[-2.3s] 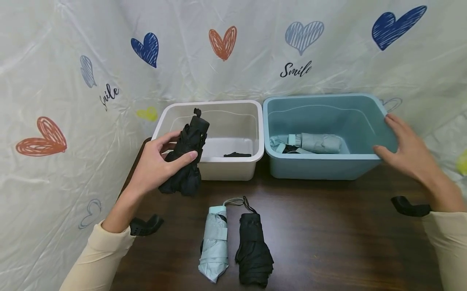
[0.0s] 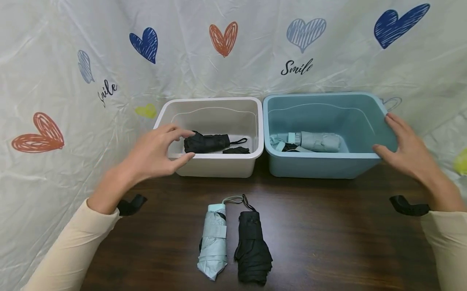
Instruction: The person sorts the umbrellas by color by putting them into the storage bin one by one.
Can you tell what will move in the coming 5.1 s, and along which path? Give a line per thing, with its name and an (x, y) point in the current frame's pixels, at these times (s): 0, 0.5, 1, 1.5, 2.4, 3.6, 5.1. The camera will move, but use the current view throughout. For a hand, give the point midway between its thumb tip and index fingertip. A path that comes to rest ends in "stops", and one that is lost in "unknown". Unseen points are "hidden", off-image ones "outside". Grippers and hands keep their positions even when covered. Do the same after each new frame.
left hand: (200, 146) (199, 172) (207, 198) (215, 210) (224, 225) stops

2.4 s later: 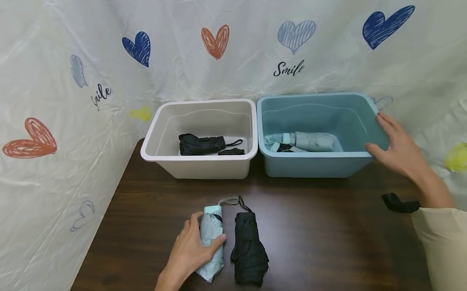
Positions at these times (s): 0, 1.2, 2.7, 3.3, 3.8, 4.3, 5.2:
light blue folded umbrella: (211, 243) (211, 244) (205, 244) (208, 230) (212, 214) (221, 196) (234, 158)
left hand: (220, 226) (219, 226) (216, 228) (220, 214) (223, 197) (234, 180) (249, 143)

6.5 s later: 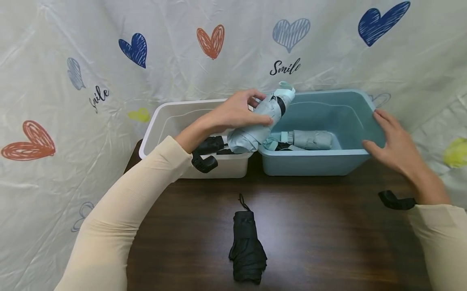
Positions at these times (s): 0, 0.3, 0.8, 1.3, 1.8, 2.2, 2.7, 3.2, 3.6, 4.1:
light blue folded umbrella: (260, 120) (274, 109) (294, 109) (290, 143) stops
left hand: (276, 109) (291, 100) (309, 103) (312, 111) (284, 123) (261, 140) (244, 156) (238, 177) (236, 194) (240, 207)

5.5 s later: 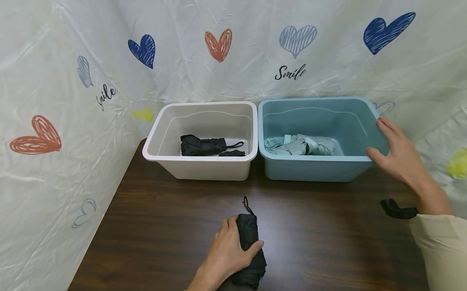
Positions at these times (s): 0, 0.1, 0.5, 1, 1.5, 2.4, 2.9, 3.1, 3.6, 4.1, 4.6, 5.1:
black folded umbrella: (248, 251) (248, 250) (248, 252) (246, 253) (245, 254) (235, 252) (218, 236) (212, 226) (197, 190) (203, 153) (213, 134) (223, 126)
left hand: (255, 229) (256, 230) (256, 230) (258, 231) (257, 235) (250, 236) (233, 216) (227, 207) (212, 172) (216, 139) (227, 123) (233, 118)

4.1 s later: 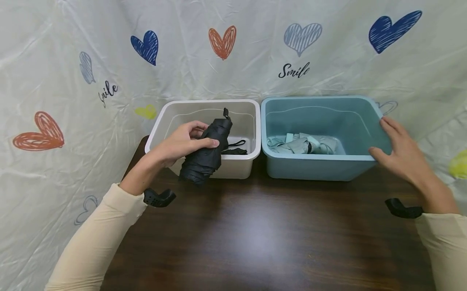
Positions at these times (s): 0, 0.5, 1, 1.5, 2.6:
black folded umbrella: (207, 151) (217, 132) (227, 124) (241, 142) (241, 142)
left hand: (219, 137) (230, 121) (237, 116) (234, 111) (200, 135)

